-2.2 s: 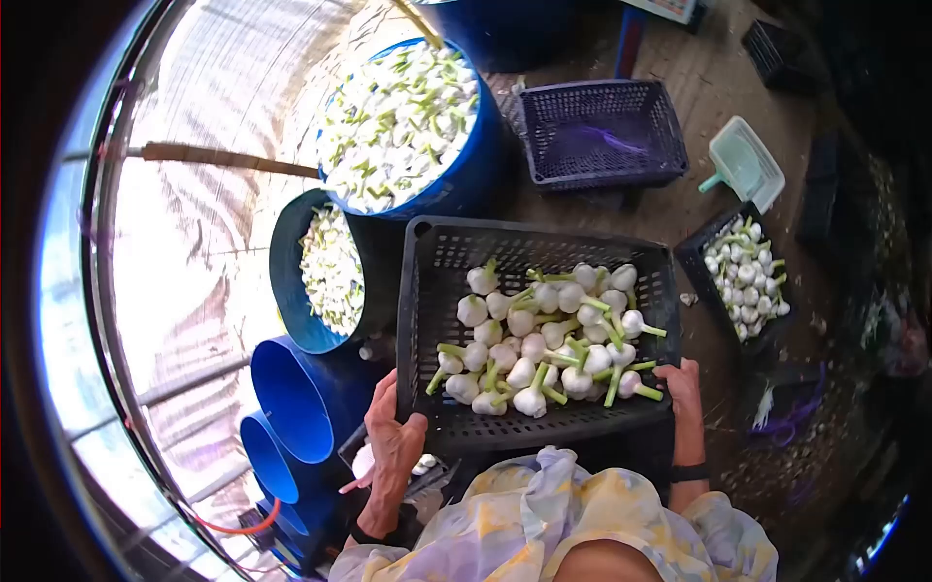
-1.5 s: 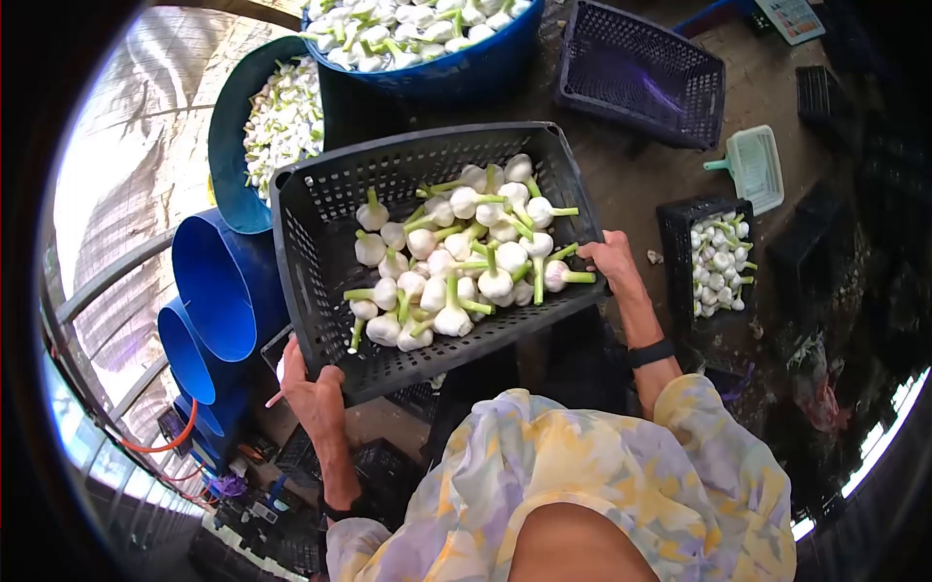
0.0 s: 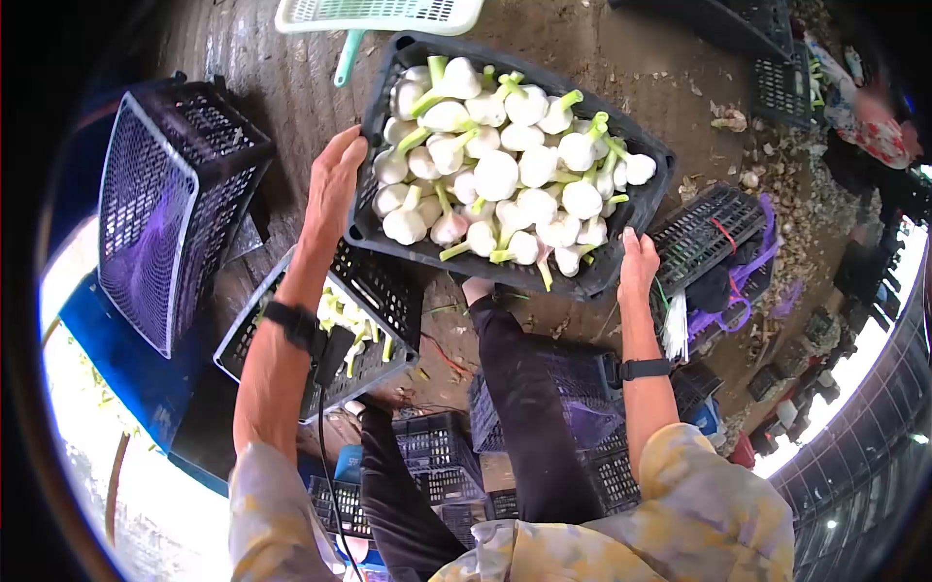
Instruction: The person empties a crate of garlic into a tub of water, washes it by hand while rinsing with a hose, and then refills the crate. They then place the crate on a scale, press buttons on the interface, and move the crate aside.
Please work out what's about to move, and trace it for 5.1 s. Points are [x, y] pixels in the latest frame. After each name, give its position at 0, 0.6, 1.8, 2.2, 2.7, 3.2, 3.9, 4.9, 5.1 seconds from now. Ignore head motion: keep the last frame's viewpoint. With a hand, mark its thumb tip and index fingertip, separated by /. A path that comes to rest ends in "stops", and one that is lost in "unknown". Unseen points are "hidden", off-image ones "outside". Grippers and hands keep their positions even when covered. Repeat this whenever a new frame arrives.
black perforated plastic crate: [507, 167] [550, 275] outside outside outside [152, 559] [154, 559] hidden hidden
batch of white garlic bulbs: [502, 167] [555, 274] outside outside [208, 574] [151, 539] [155, 538] [117, 476] [125, 431]
left hand: [360, 141]/[360, 132] [397, 344]/[401, 343] outside outside outside unknown
right hand: [621, 230]/[629, 231] [692, 285]/[694, 278] outside [237, 578]/[235, 571] [171, 517]/[178, 510] [135, 490]/[138, 472] [155, 516]/[148, 493] [147, 489]/[135, 481] [133, 446]/[124, 445]

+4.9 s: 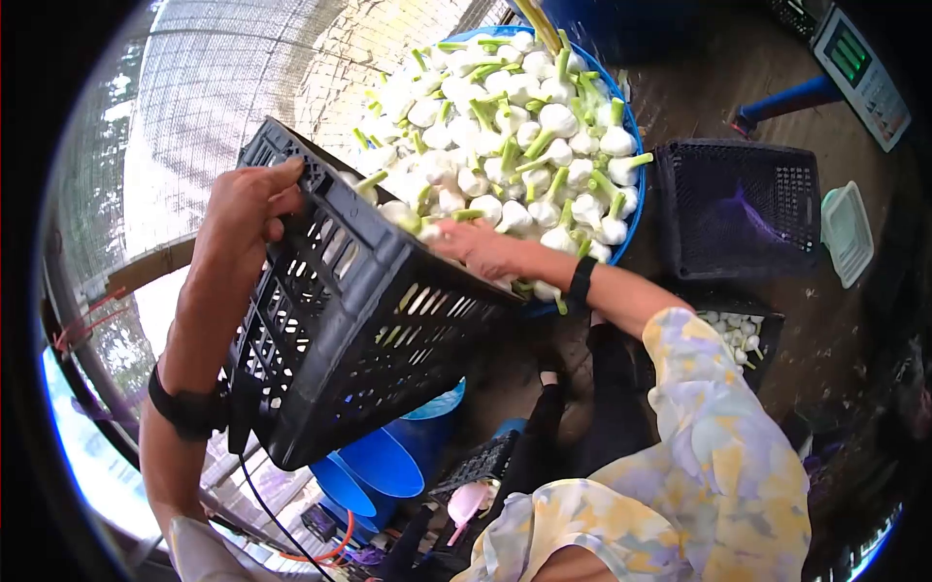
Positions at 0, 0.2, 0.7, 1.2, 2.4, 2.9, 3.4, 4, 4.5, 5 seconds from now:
black perforated plastic crate: [364, 298] [371, 268] [379, 246] [441, 186] [487, 151] [594, 216] [773, 370] [760, 361] [760, 361] hidden
batch of white garlic bulbs: [451, 204] [492, 187] [483, 216] [483, 216] [483, 216] [483, 216] [483, 216] [483, 216] [464, 187] [491, 203]
left hand: [298, 159]/[297, 181] [334, 110]/[331, 128] [358, 92]/[355, 105] [252, 249]/[262, 251] [205, 346]/[212, 315] [449, 473]/[466, 439] outside [434, 391]/[411, 376] [433, 268]/[402, 279] [438, 291]/[402, 297]
right hand: [456, 280]/[433, 246] [499, 215]/[480, 195] [527, 187]/[489, 179] [537, 154]/[521, 178] [556, 302]/[526, 279] [830, 529]/[802, 522] [793, 521]/[795, 519] [599, 394]/[615, 378] [447, 255]/[453, 249] [509, 156]/[512, 144]

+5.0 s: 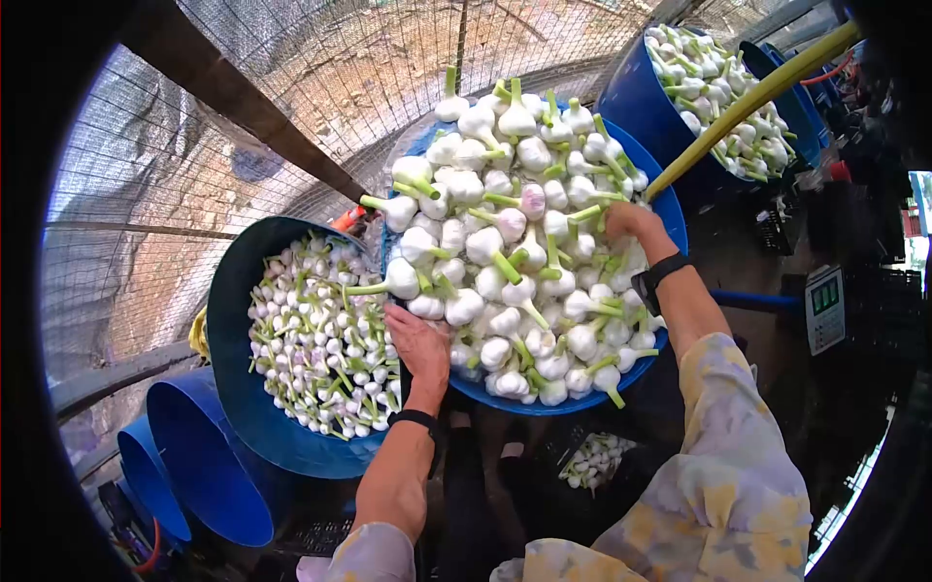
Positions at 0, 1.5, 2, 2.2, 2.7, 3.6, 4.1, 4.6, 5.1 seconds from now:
batch of white garlic bulbs: [517, 247] [546, 240] [554, 235] [592, 239] [551, 254] [545, 239] [562, 229] [709, 348] [709, 348]
left hand: [438, 320]/[388, 306] [454, 306]/[402, 289] [454, 296]/[410, 278] [445, 302]/[407, 282] [442, 317]/[399, 298] [447, 306]/[397, 286] [447, 304]/[410, 281] [446, 321]/[406, 307] [415, 352]/[410, 360]
right hand: [606, 223]/[604, 211] [501, 291]/[503, 268] [559, 210]/[573, 183] [628, 271]/[659, 235] [566, 261]/[588, 229] [462, 227]/[457, 216] [596, 192]/[598, 180] [750, 245]/[750, 230] [685, 274]/[675, 259]

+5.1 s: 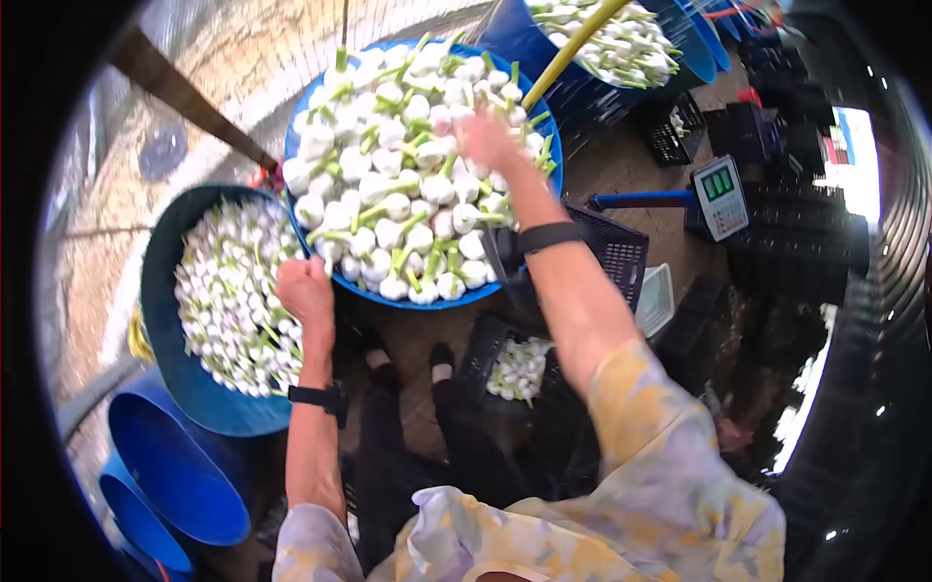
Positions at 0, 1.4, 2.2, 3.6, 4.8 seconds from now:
left hand: [315, 263]/[312, 273] [816, 451]/[791, 442] [764, 460]/[750, 459] [764, 529]/[729, 543] [336, 282]/[324, 267]
right hand: [506, 119]/[498, 113] [828, 259]/[833, 268] [663, 334]/[651, 329] [783, 287]/[788, 284] outside

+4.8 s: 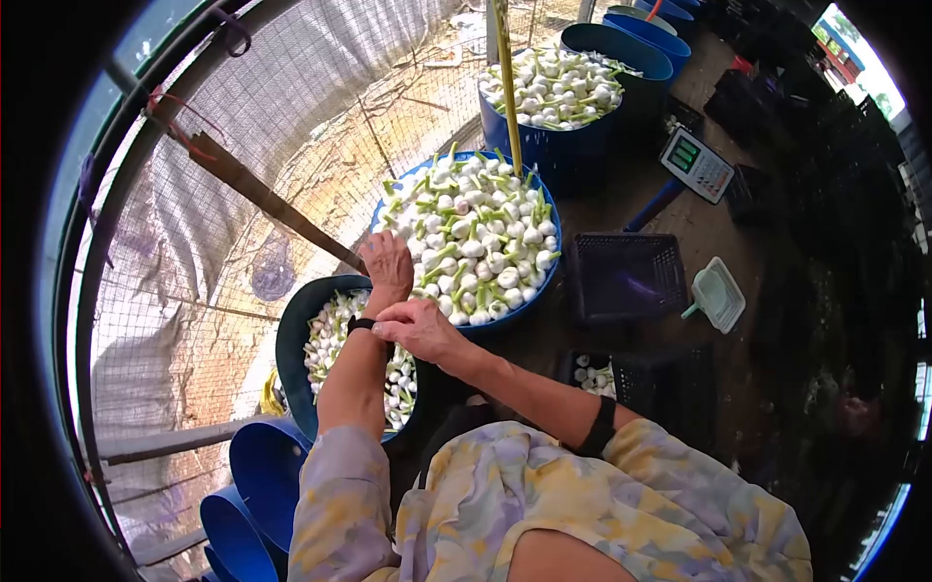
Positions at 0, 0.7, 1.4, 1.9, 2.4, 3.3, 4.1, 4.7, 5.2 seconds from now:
yellow water hose: [508, 87] [508, 87] [508, 87] [508, 87] [508, 87] [508, 87] [508, 87] [498, 117] [462, 108]
left hand: [399, 251]/[396, 249] [397, 294]/[391, 292] [376, 253]/[378, 257] [396, 359]/[386, 353] unknown
right hand: [376, 332]/[377, 325] [366, 320]/[378, 336] [400, 294]/[398, 313] [420, 125]/[430, 141] unknown

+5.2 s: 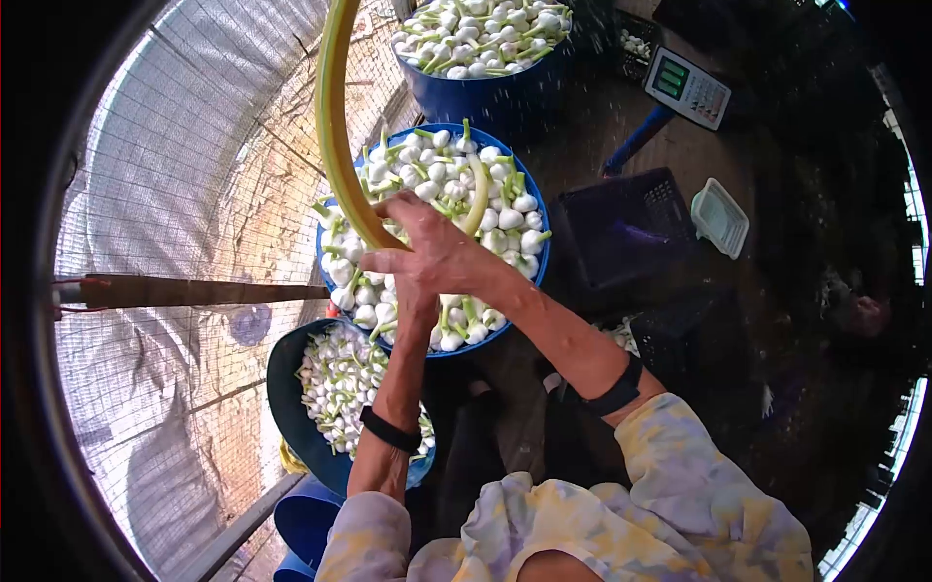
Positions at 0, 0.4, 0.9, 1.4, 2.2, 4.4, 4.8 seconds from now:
black perforated plastic crate: [684, 342] [684, 342] [684, 342] [684, 342] [684, 342] [739, 350] [781, 343]
yellow water hose: [335, 145] [390, 239] [511, 249] [386, 205] [403, 163] stops
left hand: [445, 245]/[437, 237] [494, 343]/[485, 344] [540, 404]/[511, 372] [392, 293]/[378, 290] [382, 418]/[381, 419] [447, 519]/[441, 519] [570, 488]/[564, 495]
right hand: [385, 250]/[393, 214] [491, 243]/[489, 248] [415, 389]/[412, 385] [506, 372]/[492, 381] [682, 490]/[675, 488] [727, 376]/[718, 375] [769, 385]/[765, 383]

